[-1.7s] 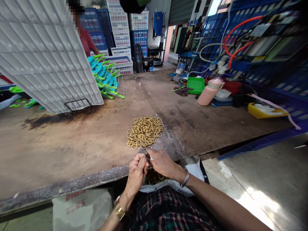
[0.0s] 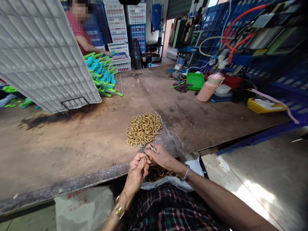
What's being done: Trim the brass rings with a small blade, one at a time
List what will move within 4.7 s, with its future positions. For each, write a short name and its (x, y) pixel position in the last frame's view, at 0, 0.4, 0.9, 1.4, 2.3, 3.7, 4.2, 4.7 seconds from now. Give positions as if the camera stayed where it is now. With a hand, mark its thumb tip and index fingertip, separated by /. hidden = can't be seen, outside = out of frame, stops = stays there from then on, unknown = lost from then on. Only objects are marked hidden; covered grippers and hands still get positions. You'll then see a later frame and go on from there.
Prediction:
small trimming blade: (153, 148) (154, 151) (149, 156) (149, 157) (152, 146) (154, 148) (148, 157) (156, 142)
brass ring: (145, 154) (146, 154) (145, 156) (146, 158) (138, 159) hidden hidden hidden
brass ring: (148, 146) (148, 146) (148, 146) (148, 146) hidden (146, 154) (145, 156) (143, 161)
left hand: (145, 156)/(149, 160) (145, 157)/(148, 161) (145, 158)/(146, 163) (146, 161)/(147, 166) (140, 155)/(137, 156) (146, 156)/(146, 160) stops
right hand: (146, 151)/(149, 156) (148, 150)/(148, 155) (153, 158)/(148, 156) (154, 157)/(150, 155) (152, 148)/(151, 145) (148, 149)/(148, 154) (151, 157)/(148, 156) (156, 144)/(153, 140)

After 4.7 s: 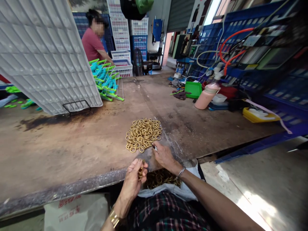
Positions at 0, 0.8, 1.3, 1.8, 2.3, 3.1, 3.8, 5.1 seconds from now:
small trimming blade: (154, 148) (153, 146) (151, 151) (150, 151) (150, 151) (147, 160) (146, 160) (148, 147)
brass ring: hidden (147, 148) (143, 155) (143, 156) (143, 158) (143, 159) (142, 159) hidden
handful of brass rings: (141, 173) (136, 165) hidden hidden hidden hidden hidden hidden
left hand: (143, 160)/(142, 166) (139, 155)/(138, 153) (142, 155)/(143, 159) (144, 158)/(144, 163) (144, 159)/(144, 162) (142, 158)/(142, 163) (142, 158)/(141, 164) unknown
right hand: (155, 149)/(152, 146) (148, 146)/(147, 149) (145, 153)/(147, 160) (145, 155)/(146, 157) (145, 154)/(144, 157) (148, 161)/(145, 159) (150, 161)/(146, 159) (152, 149)/(148, 146)

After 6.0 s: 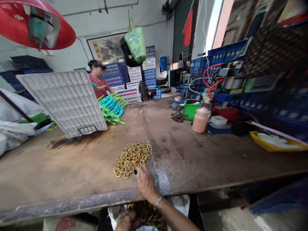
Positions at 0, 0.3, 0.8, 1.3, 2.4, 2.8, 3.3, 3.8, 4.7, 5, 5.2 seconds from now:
small trimming blade: (137, 173) (139, 173) (139, 181) (135, 188) (134, 187) (131, 195) (131, 194) (134, 179) (138, 175) (137, 176) (136, 179)
brass ring: hidden hidden (133, 180) (125, 191) (126, 191) (124, 191) (123, 191) (123, 192) hidden hidden hidden
right hand: (140, 176)/(135, 172) (140, 176)/(136, 170) (135, 182)/(133, 183) (128, 189)/(130, 203) (130, 185)/(127, 190) (133, 196)/(130, 198) (131, 195)/(130, 197) (136, 183)/(134, 177) (131, 179)/(132, 182) (129, 184)/(131, 185) (130, 183)/(131, 188)

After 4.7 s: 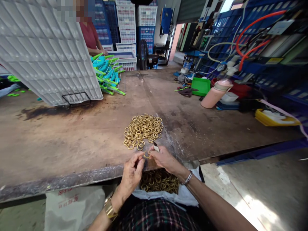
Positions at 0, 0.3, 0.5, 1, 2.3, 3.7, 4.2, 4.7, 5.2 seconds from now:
small trimming blade: (156, 148) (157, 150) (155, 152) (154, 155) (150, 149) (151, 151) (150, 151) (153, 149) (148, 159)
brass ring: (147, 155) (148, 160) (147, 159) (147, 161) (149, 166) hidden hidden hidden hidden
left hand: (144, 160)/(145, 155) (144, 162)/(148, 160) (145, 162)/(146, 162) (148, 161)/(147, 165) (147, 165)/(147, 174) (145, 156)/(145, 160) (145, 156)/(146, 162) (143, 156)/(145, 160) (143, 156)/(142, 162)
right hand: (149, 152)/(150, 154) (149, 157)/(150, 157) (149, 156)/(150, 160) (148, 156)/(149, 162) (153, 153)/(149, 151) (145, 151)/(147, 160) (145, 151)/(147, 160) (145, 150)/(147, 161) (149, 159)/(144, 161)

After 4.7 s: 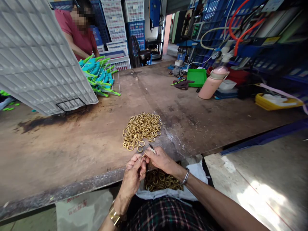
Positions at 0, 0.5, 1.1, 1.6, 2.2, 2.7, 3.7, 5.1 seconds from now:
small trimming blade: (152, 149) (148, 159) (148, 151) (139, 152) (145, 149) (150, 148) (145, 158) (147, 153)
brass ring: (144, 156) (144, 157) (147, 162) (133, 167) hidden hidden hidden hidden
brass ring: (140, 149) (140, 149) (140, 149) hidden hidden (141, 155) (141, 158) (139, 158)
left hand: (143, 157)/(145, 161) (142, 157)/(142, 163) (144, 163)/(143, 167) (133, 160)/(134, 158) (132, 155)/(132, 152) (140, 155)/(141, 159) (140, 156)/(141, 165) (140, 158)/(141, 162)
right hand: (145, 150)/(148, 162) (149, 159)/(145, 161) (153, 155)/(148, 153) (145, 152)/(140, 149) (145, 151)/(143, 151) (143, 152)/(147, 156) (148, 160)/(145, 159) (143, 154)/(142, 156)

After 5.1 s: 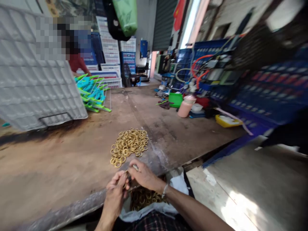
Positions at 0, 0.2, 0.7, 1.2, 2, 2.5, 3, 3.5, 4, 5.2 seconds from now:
small trimming blade: (135, 167) (136, 162) (138, 161) (141, 162) (134, 168) (136, 153) (132, 168) (134, 158) (134, 146) (134, 160)
brass ring: (128, 173) (131, 168) (132, 167) (132, 166) (131, 169) (127, 166) (126, 168) (128, 170) (120, 172) hidden
handful of brass rings: hidden hidden hidden (128, 182) (127, 181) (126, 181) (127, 180) (126, 190) (119, 184) (123, 183)
left hand: (129, 173)/(129, 176) (131, 172)/(131, 174) (133, 167)/(133, 172) (130, 168)/(132, 172) (132, 169)/(132, 177) (128, 167)/(128, 172) (127, 168)/(128, 173) (127, 172)/(128, 178) (121, 170)/(123, 170) (127, 166)/(128, 170)
right hand: (131, 169)/(130, 171) (132, 165)/(133, 171) (134, 163)/(134, 167) (136, 162)/(135, 166) (138, 169)/(136, 168) (138, 156)/(135, 153) (134, 169)/(132, 168) (140, 160)/(136, 159) (136, 148)/(136, 144) (129, 162)/(130, 165)

